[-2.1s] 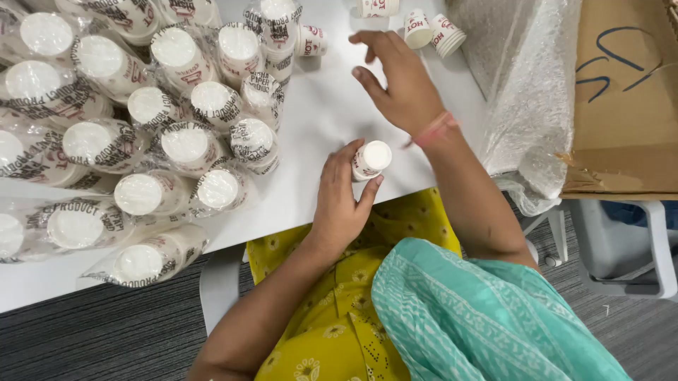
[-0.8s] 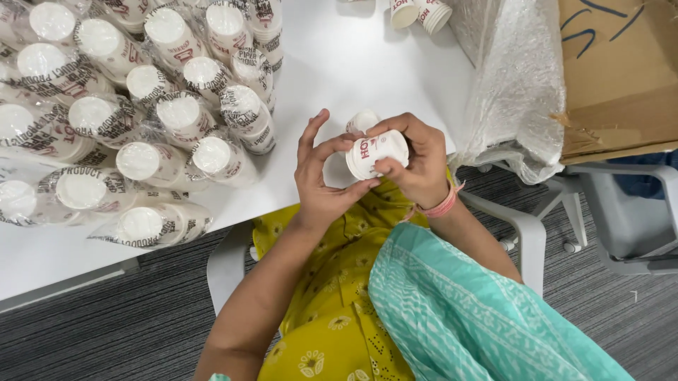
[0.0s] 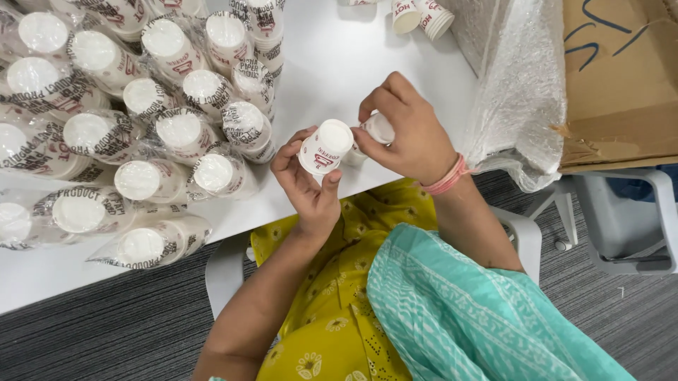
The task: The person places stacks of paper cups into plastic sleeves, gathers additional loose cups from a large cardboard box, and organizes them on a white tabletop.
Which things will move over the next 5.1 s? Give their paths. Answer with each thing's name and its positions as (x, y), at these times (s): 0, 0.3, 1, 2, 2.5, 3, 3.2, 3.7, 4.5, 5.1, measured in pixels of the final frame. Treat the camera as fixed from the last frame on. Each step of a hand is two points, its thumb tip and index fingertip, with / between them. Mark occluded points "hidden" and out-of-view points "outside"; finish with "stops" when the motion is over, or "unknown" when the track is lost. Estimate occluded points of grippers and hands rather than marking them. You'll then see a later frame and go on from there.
tall stack of paper cups: (366, 143) (366, 143) (369, 131) (362, 153) (367, 138) (368, 138) (366, 138) (367, 139) (356, 147) (357, 127)
short stack of paper cups: (325, 147) (333, 149) (333, 148) (367, 139) hidden hidden hidden hidden hidden hidden
white printed paper cup: (405, 16) (405, 16) (405, 16) (405, 16) (405, 11) (400, 29) (400, 29) (402, 35) (369, 134) hidden
short stack of paper cups: (434, 19) (434, 19) (434, 19) (434, 19) (434, 19) (434, 19) (434, 19) (434, 19) (434, 19) (432, 79)
left hand: (336, 173)/(295, 145) (343, 176)/(303, 146) (342, 175)/(310, 140) (368, 171)/(338, 133) (368, 164)/(339, 123) (369, 163)/(342, 122) (368, 163)/(338, 121) (367, 163)/(338, 123) (363, 162)/(335, 118) (373, 171)/(369, 153)
right hand: (356, 135)/(366, 112) (366, 151)/(373, 107) (356, 145)/(365, 108) (365, 143)/(357, 107) (385, 49)/(381, 32) (392, 90)/(405, 63) (373, 59)/(396, 7) (385, 37)/(393, 27) (354, 147)/(349, 109) (419, 89)/(433, 72)

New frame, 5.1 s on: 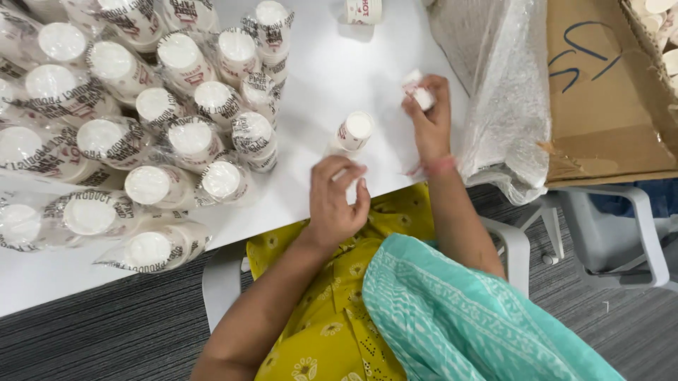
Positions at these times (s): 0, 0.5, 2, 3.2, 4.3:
tall stack of paper cups: (352, 134) (352, 134) (352, 134) (339, 140) (347, 155)
short stack of paper cups: (418, 92) (399, 183) (394, 201) (349, 128) hidden
left hand: (361, 182)/(358, 165) (380, 203)/(383, 197) (371, 202)/(375, 206) (339, 183)/(312, 164) (355, 178)/(309, 140)
right hand: (406, 101)/(419, 86) (396, 205)/(417, 163) (424, 255)/(409, 196) (316, 153)/(359, 102) unknown

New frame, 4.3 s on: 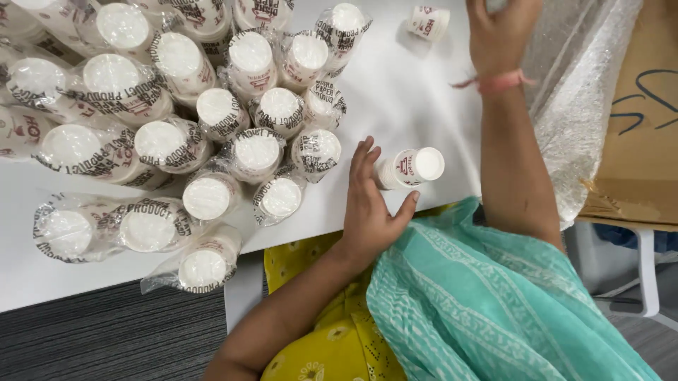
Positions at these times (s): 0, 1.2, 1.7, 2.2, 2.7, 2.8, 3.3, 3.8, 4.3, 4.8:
tall stack of paper cups: (408, 169) (429, 150) (429, 150) (429, 150) (429, 150) (429, 150) (429, 150) (429, 150) (438, 150) (438, 158)
clear printed plastic sleeve: hidden (553, 343) (498, 309) (463, 267) (443, 152) (435, 172) (442, 178) (433, 139) (434, 151) (425, 152)
left hand: (412, 194)/(376, 149) (458, 265)/(460, 268) (488, 240)/(468, 234) (457, 162)/(427, 194) (398, 127)/(395, 162) (391, 130)/(386, 167) (401, 125)/(402, 159) (392, 126)/(388, 153) (393, 146)/(378, 158) (393, 173)/(400, 135)

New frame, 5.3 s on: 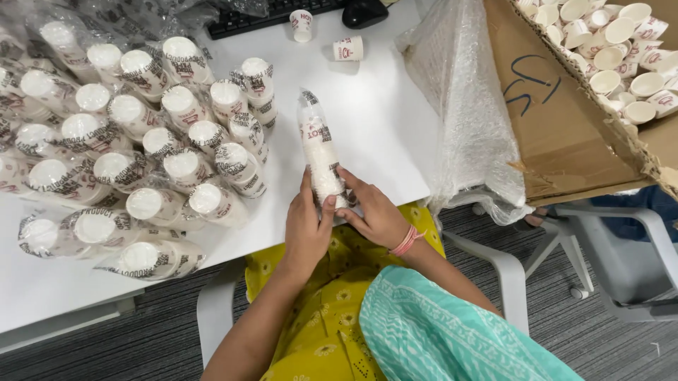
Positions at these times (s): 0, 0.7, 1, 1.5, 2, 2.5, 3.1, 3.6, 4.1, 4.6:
tall stack of paper cups: (322, 157) (323, 166) (310, 179) (339, 180) (326, 185) (319, 198) (313, 204) (319, 206) (316, 203) (312, 201)
clear printed plastic sleeve: (321, 151) (320, 164) (308, 179) (335, 180) (322, 186) (322, 196) (310, 197) (318, 203) (313, 202) (310, 202)
left hand: (333, 194)/(307, 166) (333, 217)/(329, 179) (347, 230)/(359, 198) (344, 234)/(311, 220) (345, 216)/(297, 184) (328, 210)/(301, 180) (331, 219)/(306, 187) (336, 222)/(321, 194) (338, 221)/(309, 185) (335, 221)/(305, 184)
right hand: (339, 214)/(344, 165) (344, 192)/(352, 175) (348, 194)/(357, 194) (345, 166)/(361, 162) (341, 163)/(354, 159) (349, 173)/(357, 163) (352, 183)/(364, 171) (319, 235)/(322, 206) (318, 222)/(317, 199) (316, 222)/(319, 205)

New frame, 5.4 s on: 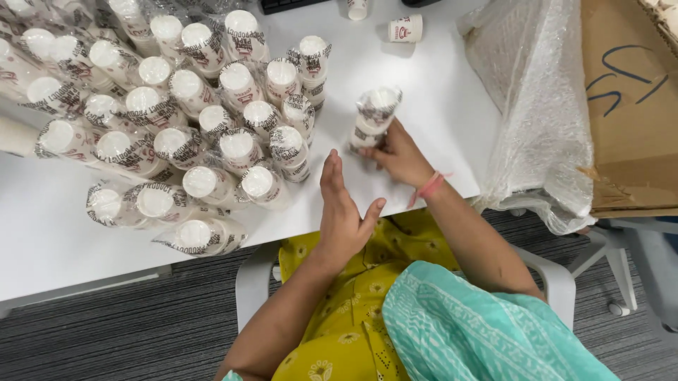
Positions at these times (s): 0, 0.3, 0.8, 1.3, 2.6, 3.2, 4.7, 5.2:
tall stack of paper cups: (373, 120) (327, 101) stops
clear printed plastic sleeve: (374, 117) (327, 101) stops
short stack of paper cups: (405, 29) (405, 29) (405, 29) (410, 21) (426, 123) (363, 164) (352, 169) (354, 167)
white printed paper cups: (358, 8) (358, 8) (364, 7) (367, 7) (362, 168) (354, 173) (365, 145) (365, 145)
left hand: (382, 199)/(335, 157) (377, 195)/(335, 157) (370, 189)/(339, 153) (368, 189)/(340, 151) (374, 190)/(337, 147) (380, 190)/(333, 151) (376, 195)/(345, 169) (366, 202)/(344, 166)
right hand: (361, 153)/(366, 122) (342, 134)/(339, 93) (331, 26)/outside (376, 36)/(397, 2) (446, 125)/(436, 118) (374, 159)/(366, 122) (389, 157)/(394, 136) (386, 168)/(380, 139)

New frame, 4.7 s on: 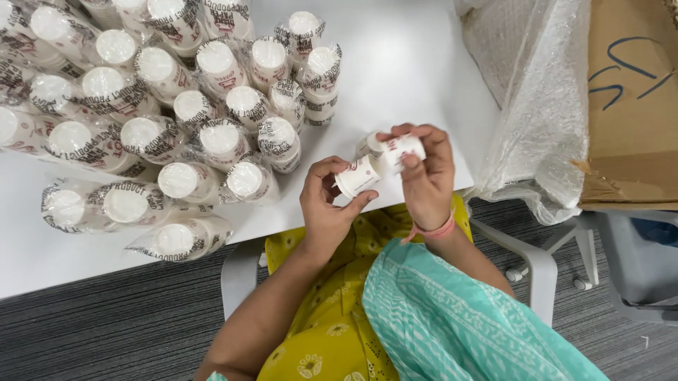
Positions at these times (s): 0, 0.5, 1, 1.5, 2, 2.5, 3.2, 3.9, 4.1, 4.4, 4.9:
short stack of paper cups: (357, 177) (362, 180) (338, 176) (390, 165) hidden hidden hidden hidden hidden hidden hidden
white printed paper cups: (370, 145) (370, 145) (364, 146) (382, 138) stops
short stack of paper cups: hidden hidden hidden hidden hidden hidden hidden hidden hidden (526, 70) (453, 114)
left hand: (375, 197)/(344, 167) (366, 206)/(343, 165) (336, 187)/(319, 159) (342, 199)/(329, 152) (348, 193)/(331, 151) (363, 172)/(345, 143) (371, 161)/(362, 144) (390, 151)/(381, 137) (404, 150)/(395, 133) (408, 132)/(398, 109) (440, 140)/(436, 130)
right hand: (394, 160)/(401, 138) (391, 174)/(387, 142) (368, 148)/(373, 122) (364, 184)/(376, 153) (370, 164)/(377, 118) outside outside outside unknown

